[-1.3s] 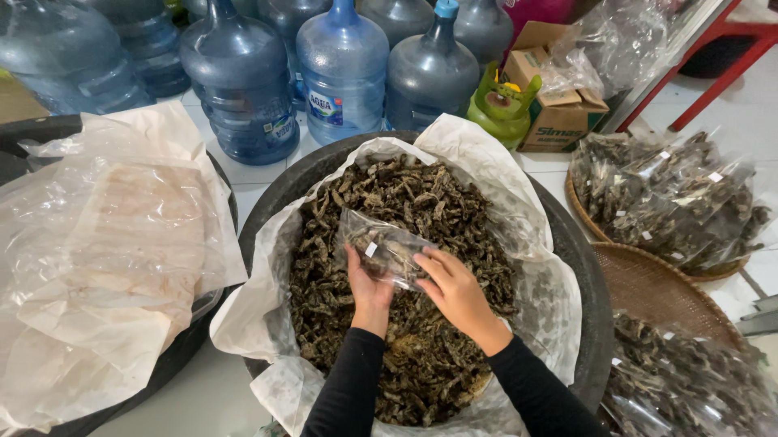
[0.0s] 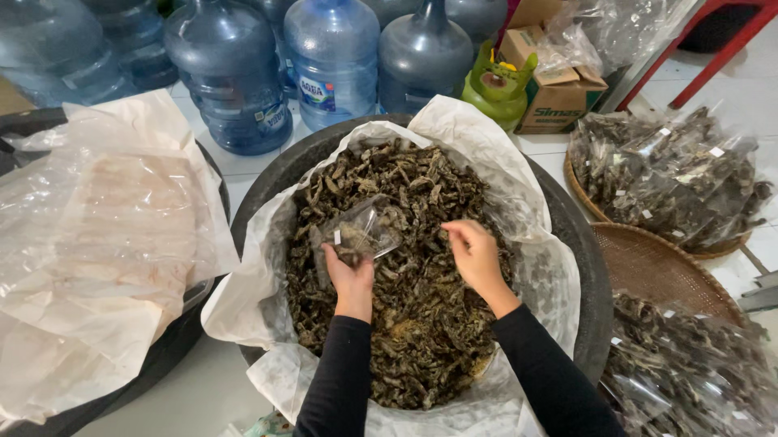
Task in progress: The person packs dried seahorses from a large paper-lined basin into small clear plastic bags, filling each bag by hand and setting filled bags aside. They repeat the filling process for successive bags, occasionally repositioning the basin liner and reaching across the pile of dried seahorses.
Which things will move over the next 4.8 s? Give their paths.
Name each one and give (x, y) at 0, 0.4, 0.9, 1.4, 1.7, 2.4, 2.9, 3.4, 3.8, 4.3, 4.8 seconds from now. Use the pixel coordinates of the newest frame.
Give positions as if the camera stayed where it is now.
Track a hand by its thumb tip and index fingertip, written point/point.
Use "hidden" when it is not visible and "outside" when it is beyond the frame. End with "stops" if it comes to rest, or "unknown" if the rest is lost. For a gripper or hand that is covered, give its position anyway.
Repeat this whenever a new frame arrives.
small clear plastic bag of dried seahorses: (359, 233) (360, 228) (367, 235) (354, 228) (361, 222) (351, 215) (369, 202) (355, 216) (387, 221) (341, 223) (346, 221)
slender pale dried seahorse: hidden hidden hidden hidden hidden (403, 172) (402, 184) (399, 206) (395, 239) hidden hidden
left hand: (322, 242)/(339, 233) (323, 235)/(339, 223) (333, 244)/(353, 240) (322, 245)/(342, 236) (322, 236)/(342, 222) (319, 230)/(341, 217) (336, 211)/(363, 210) (321, 238)/(344, 224) (362, 225)/(385, 218) (318, 228)/(333, 219) (320, 225)/(333, 215)
right hand: (451, 240)/(438, 228) (405, 290)/(380, 267) (424, 231)/(415, 219) (421, 215)/(411, 208) (395, 251)/(385, 236) (402, 183)/(406, 176) (410, 192)/(410, 185) (422, 223)/(422, 221) (418, 234)/(413, 229) (410, 217)/(405, 212) (414, 210)/(408, 200)

